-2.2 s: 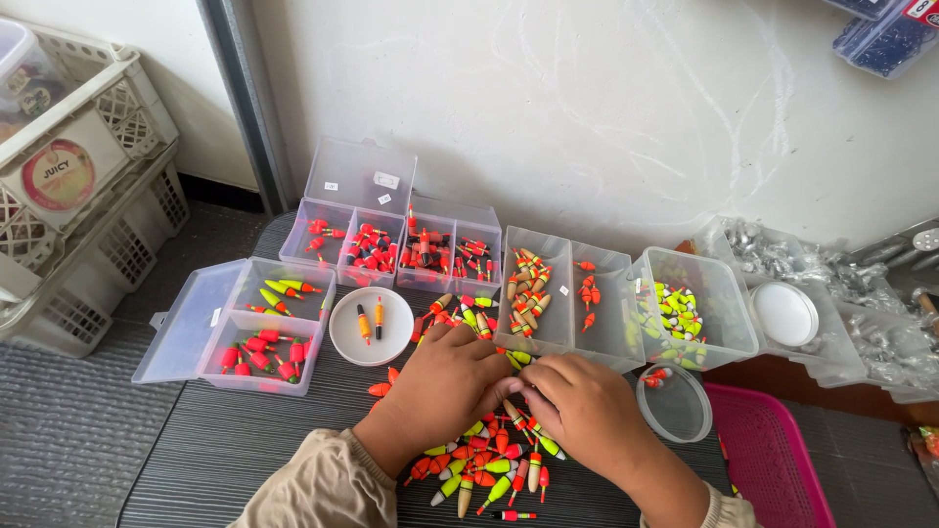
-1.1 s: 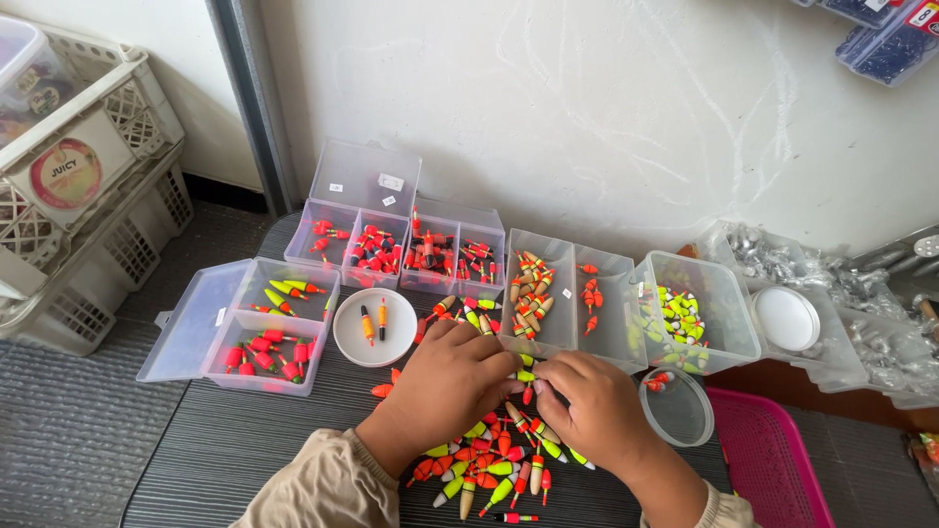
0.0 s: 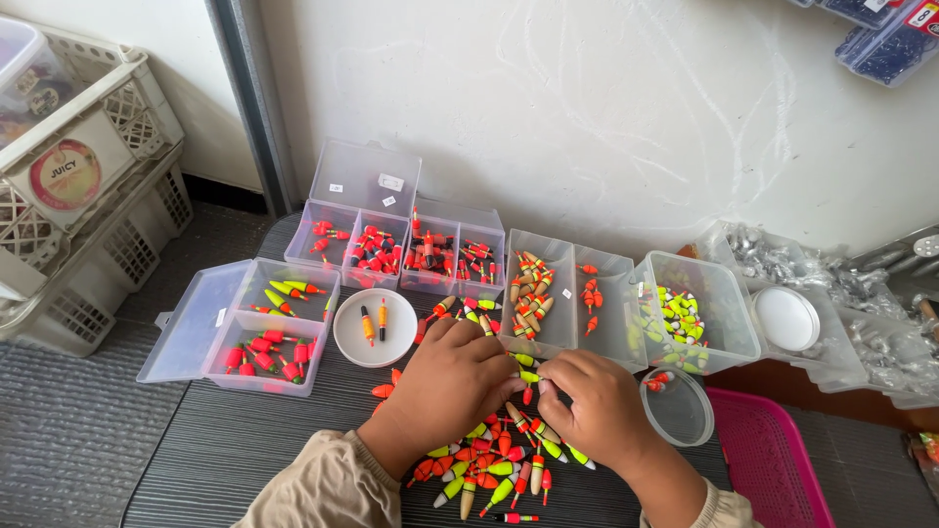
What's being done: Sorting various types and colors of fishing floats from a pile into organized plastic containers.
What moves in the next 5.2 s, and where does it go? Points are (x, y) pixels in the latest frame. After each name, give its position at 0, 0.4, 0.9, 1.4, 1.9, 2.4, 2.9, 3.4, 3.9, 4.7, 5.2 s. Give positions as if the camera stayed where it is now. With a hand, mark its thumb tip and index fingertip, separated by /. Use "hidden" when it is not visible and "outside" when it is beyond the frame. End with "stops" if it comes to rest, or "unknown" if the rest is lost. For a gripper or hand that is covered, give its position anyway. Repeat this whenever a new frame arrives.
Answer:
small yellow and white float: (530, 377) (530, 376) (530, 375) (530, 375) (530, 378) (528, 375) (599, 318) hidden hidden hidden hidden
yellow float with white tip: (581, 458) (581, 458) (581, 458) (581, 458) (581, 458) (581, 458) (581, 458) (581, 458) (557, 398) (531, 376) (532, 374)
left hand: (519, 384)/(510, 370) (519, 378)/(510, 369) (524, 386)/(517, 363) (525, 385)/(514, 365) (524, 381)/(511, 371) (515, 385)/(517, 364) (516, 371)/(522, 339) (505, 363)/(518, 345) (529, 402)/(522, 376) (508, 383)/(510, 368) (510, 382)/(510, 366)
right hand: (546, 387)/(544, 376) (546, 385)/(543, 378) (545, 389)/(543, 382) (546, 387)/(542, 380) (546, 386)/(542, 377) (546, 385)/(542, 378) (620, 336)/(617, 332) (603, 392)/(606, 388) (559, 414)/(564, 393) (537, 387)/(546, 369) (535, 393)/(544, 364)

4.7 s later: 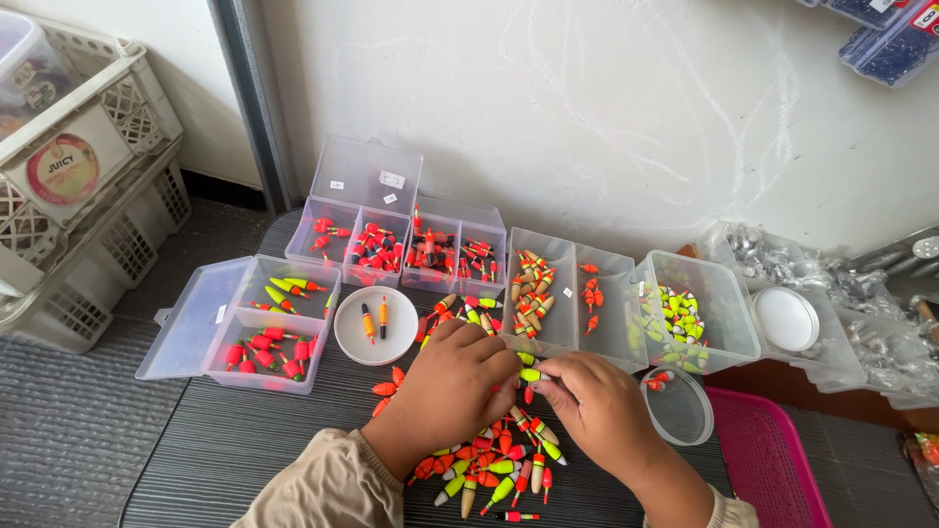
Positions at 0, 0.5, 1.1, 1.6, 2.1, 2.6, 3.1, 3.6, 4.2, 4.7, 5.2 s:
left hand: (509, 383)/(511, 368) (511, 382)/(511, 365) (510, 383)/(512, 368) (511, 383)/(510, 369) (510, 384)/(511, 370) (509, 379)/(514, 360) (499, 368)/(504, 354) (502, 372)/(506, 358) (507, 368)/(510, 349) (500, 362)/(502, 351) (502, 363)/(502, 356)
right hand: (538, 386)/(546, 369) (535, 392)/(545, 364) (538, 384)/(546, 377) (531, 396)/(542, 362) (535, 389)/(543, 374) (547, 381)/(554, 361) (650, 325)/(653, 310) (540, 368)/(539, 353) (532, 376)/(535, 360) (531, 372)/(541, 351) (529, 373)/(543, 349)

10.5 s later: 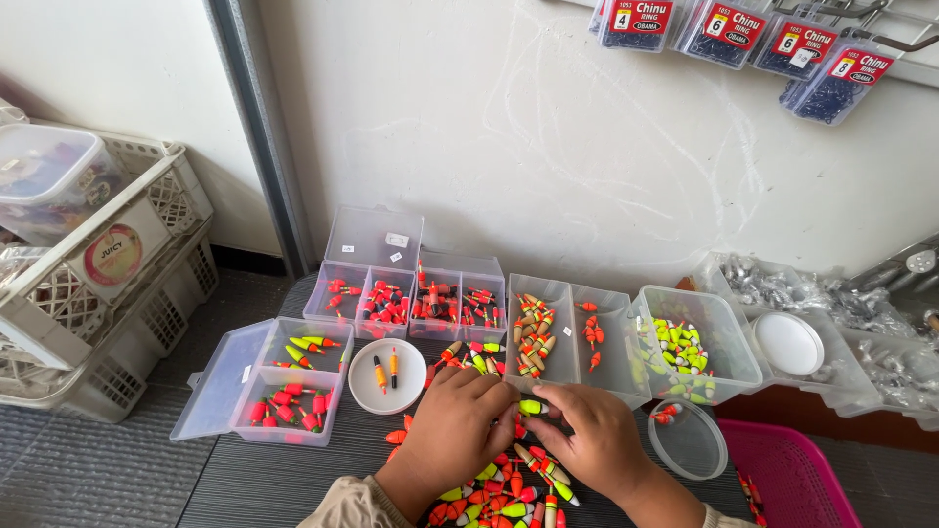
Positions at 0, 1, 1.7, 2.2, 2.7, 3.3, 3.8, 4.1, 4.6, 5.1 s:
yellow float with white tip: (533, 406) (683, 320) hidden hidden hidden hidden hidden hidden hidden hidden
striped wooden float: hidden (567, 408) (564, 420) (527, 410) (525, 406) stops
left hand: (511, 413)/(511, 402) (508, 400)/(509, 394) (508, 409)/(509, 401) (513, 410)/(511, 402) (530, 420)/(520, 392) (510, 415)/(514, 403) (507, 409)/(517, 393) (509, 411)/(510, 398) (511, 413)/(512, 399) (519, 420)/(517, 395)
right hand: (532, 424)/(540, 388) (693, 335)/(710, 316) (575, 433)/(577, 422) (535, 427)/(536, 398) (548, 419)/(546, 411) (540, 409)/(533, 428) (534, 414)/(521, 407) (533, 418)/(528, 414) stops

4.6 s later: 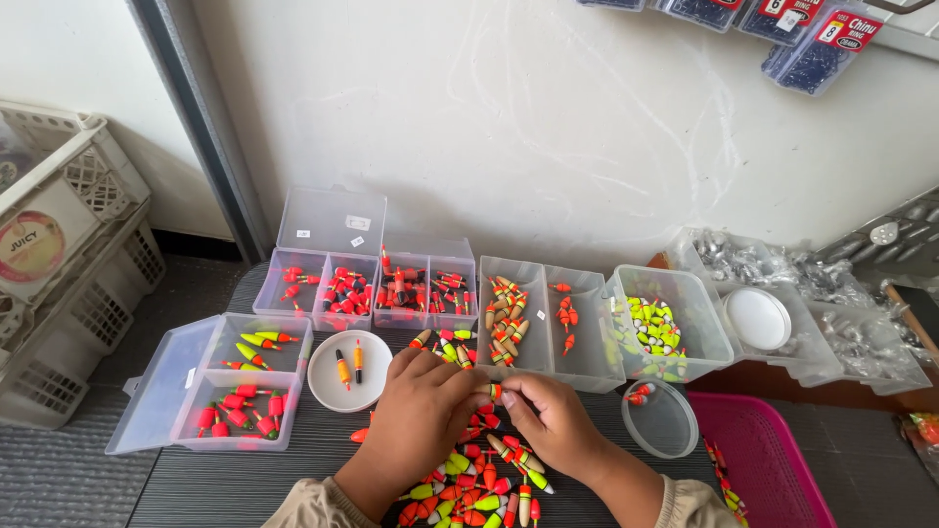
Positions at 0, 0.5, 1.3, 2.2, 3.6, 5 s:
striped wooden float: (530, 461) (530, 461) (521, 458) (507, 403) stops
left hand: (481, 397)/(482, 383) (489, 404)/(487, 379) (472, 384)/(478, 351) (479, 413)/(482, 403) stops
right hand: (507, 401)/(498, 395) (507, 402)/(501, 397) (534, 469)/(545, 458) (512, 415)/(520, 405) (514, 411)/(517, 387) (511, 413)/(517, 397)

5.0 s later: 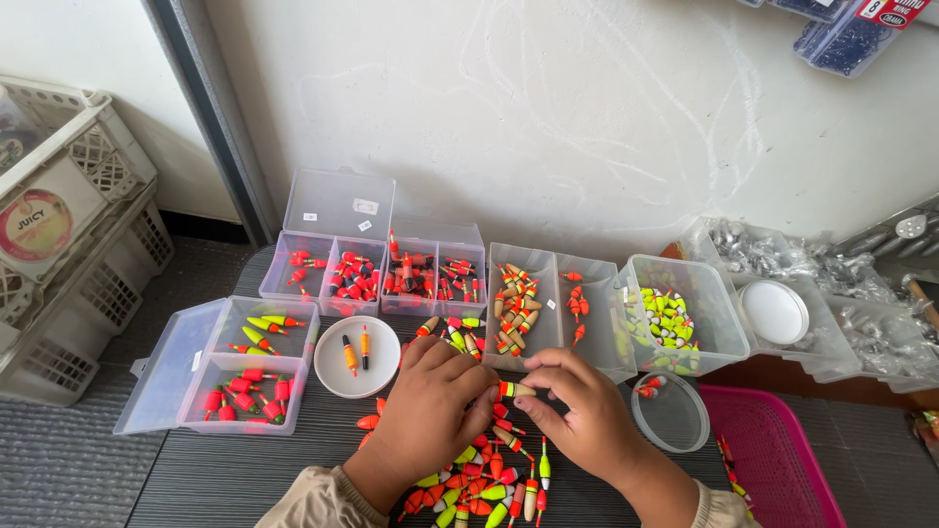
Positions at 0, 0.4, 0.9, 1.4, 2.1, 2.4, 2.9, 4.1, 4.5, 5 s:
striped wooden float: (506, 437) (506, 437) (506, 437) (506, 437) (506, 437) (506, 435) (507, 399) (502, 389) stops
left hand: (489, 397)/(489, 388) (488, 397)/(491, 386) (488, 396)/(490, 385) (490, 395)/(490, 387) (480, 369)/(477, 333) (484, 376)/(486, 351) (504, 402)/(493, 400) (494, 396)/(494, 377) stops
right hand: (521, 404)/(527, 387) (520, 401)/(525, 388) (522, 405)/(527, 377) (520, 399)/(527, 387) (544, 361)/(548, 337) (515, 449)/(521, 436) (512, 417)/(512, 389) (521, 401)/(521, 396) (515, 397)/(514, 390) (513, 396)/(513, 391)

